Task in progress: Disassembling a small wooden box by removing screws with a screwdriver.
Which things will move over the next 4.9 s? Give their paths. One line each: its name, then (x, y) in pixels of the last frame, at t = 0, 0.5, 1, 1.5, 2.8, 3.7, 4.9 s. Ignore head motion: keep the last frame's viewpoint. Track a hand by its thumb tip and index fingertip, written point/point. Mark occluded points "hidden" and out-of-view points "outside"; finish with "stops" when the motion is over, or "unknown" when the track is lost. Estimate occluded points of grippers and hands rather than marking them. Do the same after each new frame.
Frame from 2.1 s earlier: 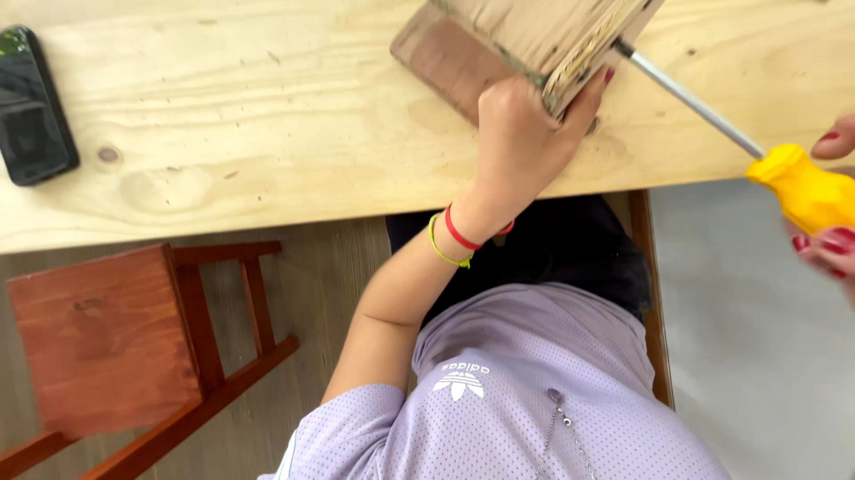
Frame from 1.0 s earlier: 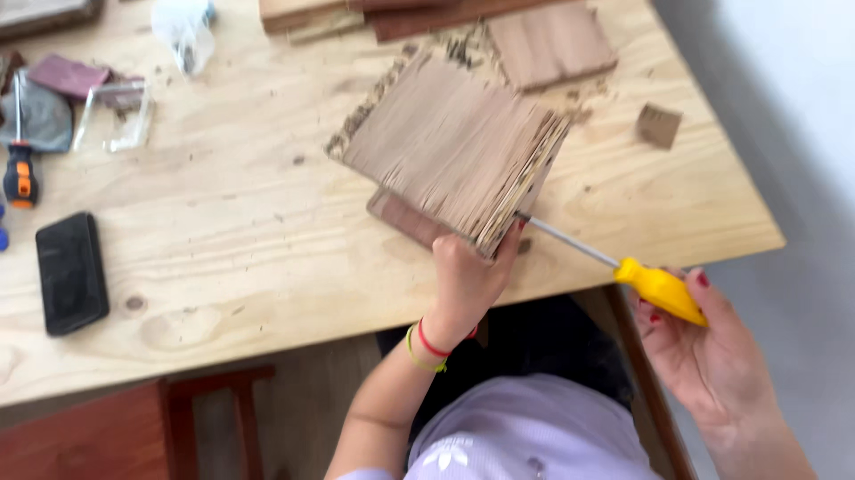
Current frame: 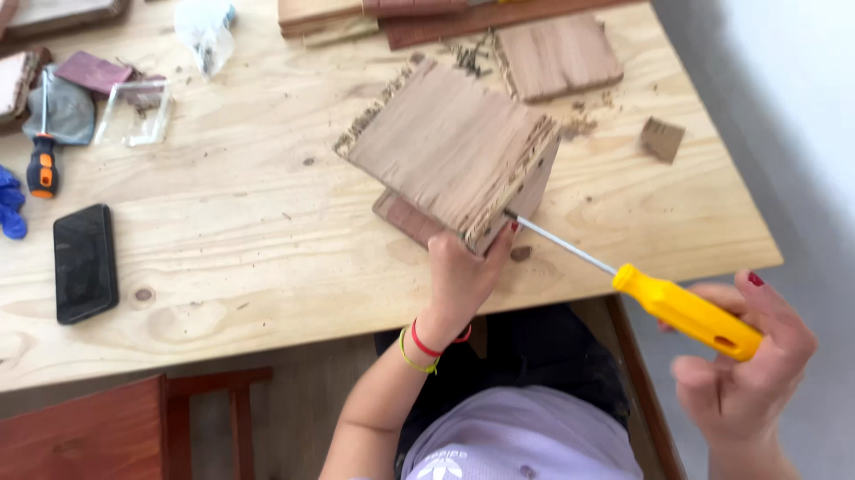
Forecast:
small wooden box: (449, 157) (449, 160) (451, 158) (452, 158) (450, 158) (428, 160) (392, 172)
large yellow screwdriver: (628, 280) (634, 296) (629, 279) (631, 289) (564, 249) (533, 240) (493, 239)
dark screw: (508, 213) (510, 225) (511, 228) (508, 223) (514, 225) (485, 225) (451, 226)
dark screw: hidden hidden (489, 246) (487, 242) hidden hidden (414, 254)
dark screw: hidden (524, 195) (523, 200) (521, 198) hidden hidden (442, 208)
left hand: (513, 226)/(488, 254) (510, 235)/(498, 251) (511, 236)/(503, 248) (510, 233)/(506, 235) (515, 234)/(490, 254) (489, 238)/(486, 237) (450, 237)/(448, 233)
right hand: (682, 367)/(735, 287) (678, 344)/(702, 334) (734, 328)/(708, 299) (767, 349)/(765, 305) (524, 224)/(529, 262) (490, 223)/(497, 236) (459, 234)/(458, 247)

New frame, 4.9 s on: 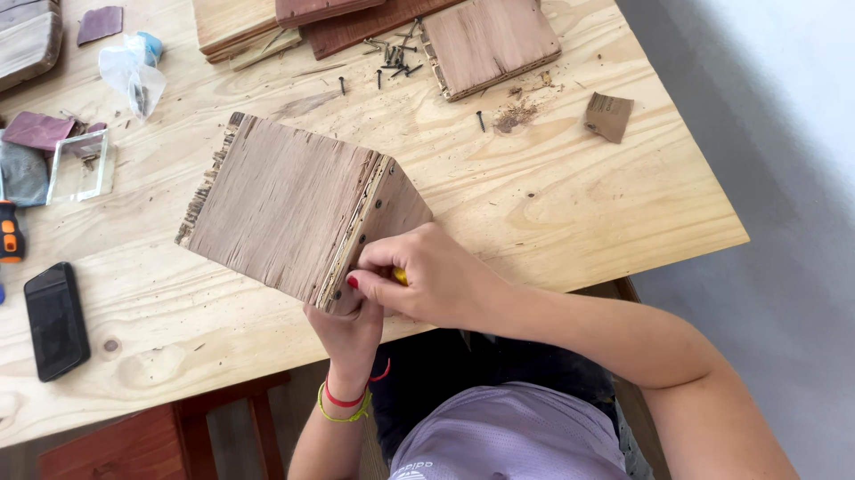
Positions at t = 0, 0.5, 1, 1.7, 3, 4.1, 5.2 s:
small wooden box: (301, 213) (307, 212) (298, 214) (294, 209) (300, 204) (309, 184) (313, 175)
large yellow screwdriver: (401, 276) (514, 273) hidden hidden (566, 171) (511, 248) (473, 281)
dark screw: (337, 293) (351, 295) (337, 291) (340, 290) (363, 274) (387, 247) (345, 253)
dark screw: (362, 240) (374, 238) (361, 236) (364, 233) (379, 219) hidden (387, 190)
left hand: (375, 268)/(371, 265) (379, 273)/(378, 267) (380, 264)/(353, 244) (380, 263)/(363, 246) (388, 257)/(385, 278) (401, 237)/(389, 272) (394, 231)/(388, 249)
right hand: (361, 279)/(365, 290) (370, 284)/(387, 282) (427, 224)/(432, 216) (457, 112)/(486, 104) (634, 149)/(626, 118) (553, 237)/(552, 237) (540, 346)/(544, 272)

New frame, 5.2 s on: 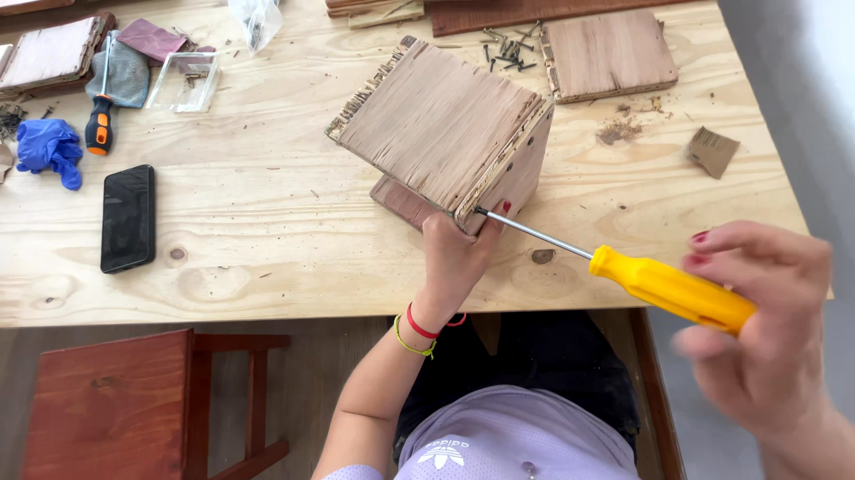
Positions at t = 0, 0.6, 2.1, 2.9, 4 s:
large yellow screwdriver: (605, 261) (611, 260) (526, 234) (608, 205) (660, 228)
left hand: (505, 207)/(491, 224) (506, 210)/(494, 224) (490, 217)/(473, 245) (498, 208)/(485, 220) (496, 205)/(498, 193)
right hand: (672, 334)/(686, 266) (787, 346)/(720, 259) (477, 216)/(485, 208) (556, 197)/(572, 197) (740, 230)/(711, 226)

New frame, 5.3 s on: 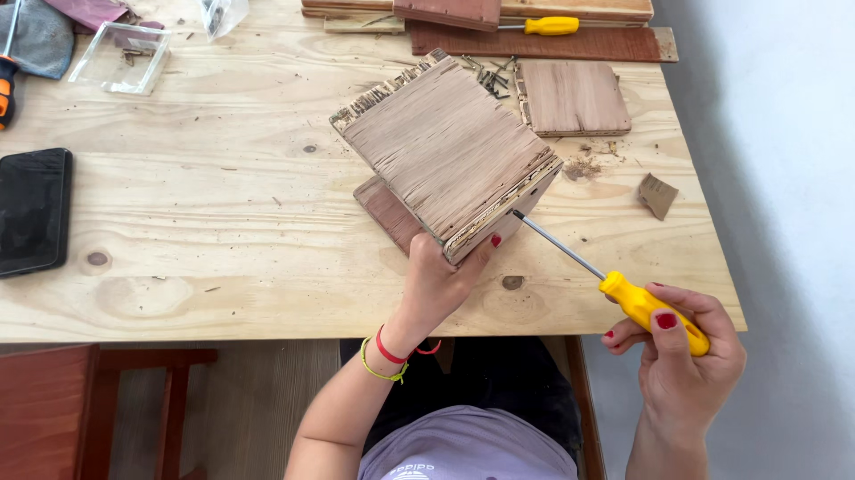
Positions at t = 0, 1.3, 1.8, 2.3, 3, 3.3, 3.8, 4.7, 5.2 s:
large yellow screwdriver: (613, 284) (621, 307) (611, 291) (607, 296) (615, 287) (627, 285) (609, 291) (615, 293) (614, 272)
dark screw: (516, 212) (519, 228) (511, 213) (506, 219) (504, 222) (510, 227) (503, 221) (506, 218) (499, 220)
left hand: (495, 239)/(483, 257) (499, 251)/(491, 256) (494, 241)/(493, 228) (496, 244)/(497, 231) (496, 244)/(495, 226) (500, 250)/(501, 242) (495, 246)/(496, 228) (497, 243)/(496, 233) (492, 245)/(492, 225)
right hand: (663, 309)/(654, 297) (670, 340)/(671, 324) (666, 365)/(675, 307) (648, 346)/(679, 346) (656, 334)/(690, 340) (729, 323)/(727, 279) (648, 328)/(669, 315) (652, 336)/(682, 341) (714, 294)/(684, 302)

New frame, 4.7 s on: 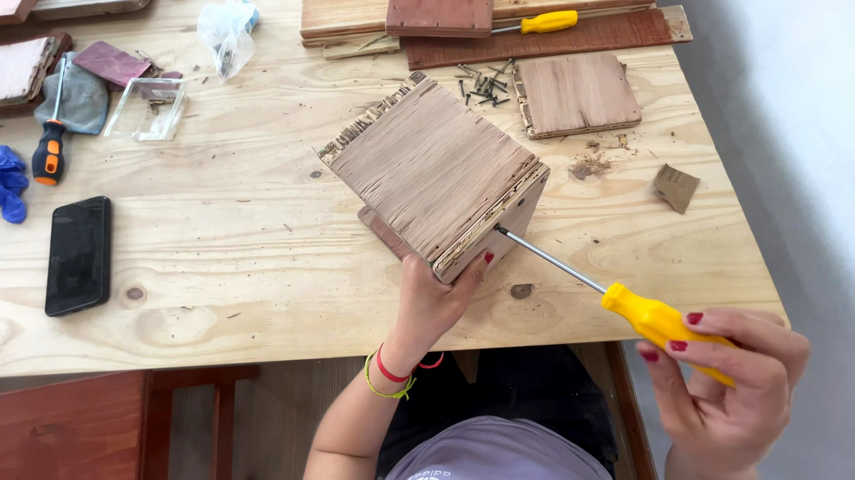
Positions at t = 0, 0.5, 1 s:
large yellow screwdriver: (616, 297) (615, 275) (624, 293)
right hand: (658, 341)/(689, 346) (721, 294)/(695, 302) (677, 364)/(721, 371)

